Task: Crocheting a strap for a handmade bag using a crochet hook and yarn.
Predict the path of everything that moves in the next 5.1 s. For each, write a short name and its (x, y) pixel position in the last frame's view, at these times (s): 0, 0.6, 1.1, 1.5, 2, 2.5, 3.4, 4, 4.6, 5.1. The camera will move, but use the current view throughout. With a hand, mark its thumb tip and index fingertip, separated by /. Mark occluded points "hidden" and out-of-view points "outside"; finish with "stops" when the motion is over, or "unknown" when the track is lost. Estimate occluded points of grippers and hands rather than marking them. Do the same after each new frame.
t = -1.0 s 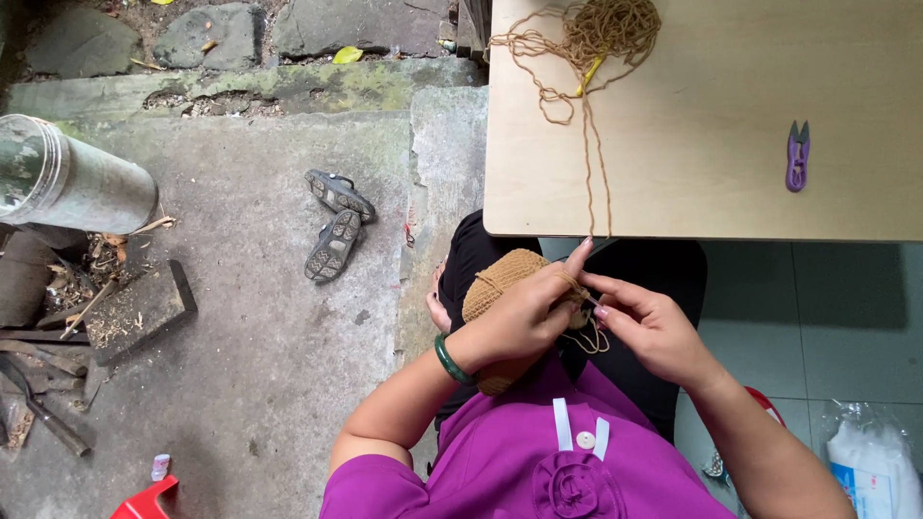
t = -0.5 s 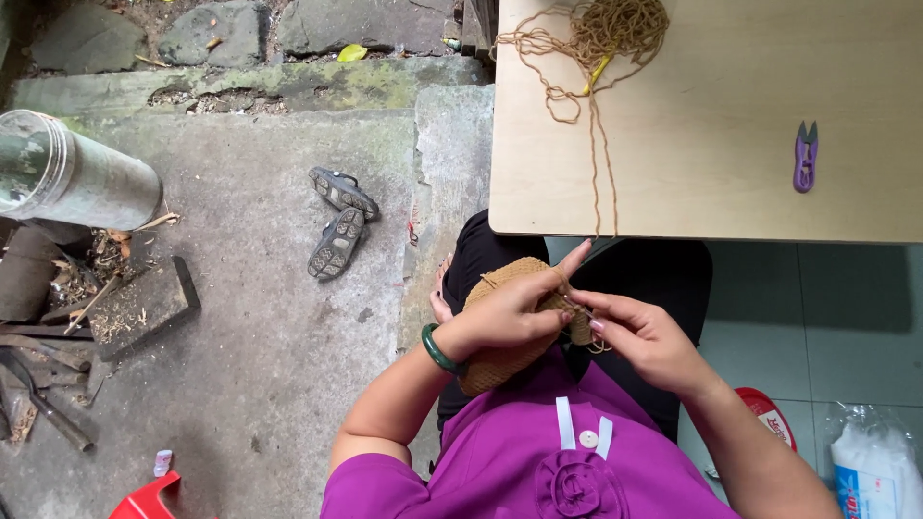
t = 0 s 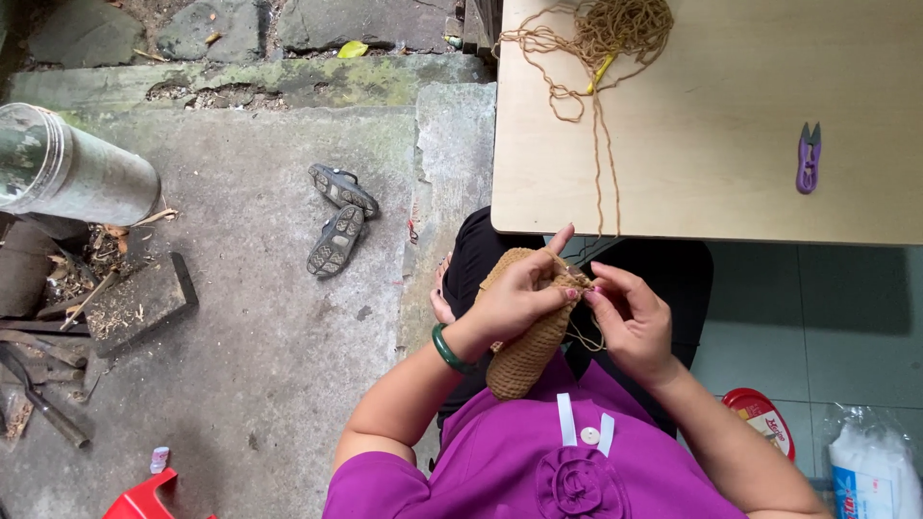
tan crocheted bag with strap: (525, 329) (514, 348) (512, 349) (526, 284) (530, 304) (525, 291) (533, 300) (537, 310) (519, 339) (518, 338)
metal crochet hook: (593, 288) (595, 297) (597, 315) (566, 307) (597, 305) (601, 302) (608, 296) (602, 286) (603, 309) (578, 290)
left hand: (572, 294)/(580, 272) (556, 308)/(581, 251) (558, 320)/(590, 276) (553, 312)/(568, 252) (570, 312)/(588, 244) (581, 306)/(598, 251) (578, 296)/(586, 229) (596, 318)/(590, 229) (563, 326)/(587, 255) (563, 308)/(571, 277)
right hand: (587, 296)/(591, 269) (615, 301)/(603, 297) (610, 321)/(592, 304) (574, 312)/(559, 295) (626, 307)/(593, 299) (613, 309)/(587, 292) (629, 312)/(613, 304) (608, 303)/(606, 278) (627, 314)/(613, 315) (585, 300)/(568, 279)

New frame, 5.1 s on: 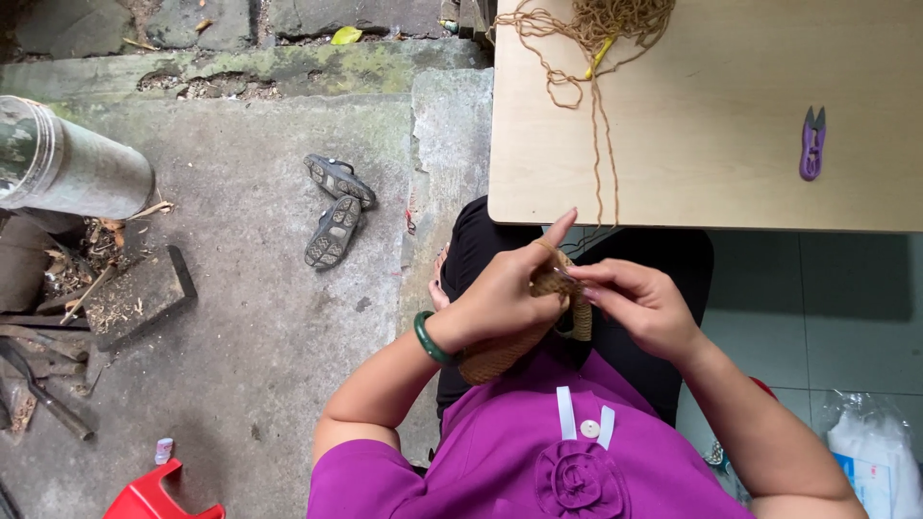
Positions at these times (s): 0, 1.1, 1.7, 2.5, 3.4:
tan crocheted bag with strap: (516, 329) (503, 270) (503, 270) (507, 273) (506, 287)
metal crochet hook: (577, 280) hidden (587, 287) (604, 294) (598, 280)
left hand: (562, 298)/(569, 267) (568, 285)/(576, 249) (578, 294)/(568, 228) (580, 289)/(588, 239) (578, 297)/(584, 228)
right hand: (584, 290)/(566, 269) (611, 289)/(575, 274) (589, 294)/(594, 273) (617, 302)/(605, 293) (605, 288)/(601, 280)

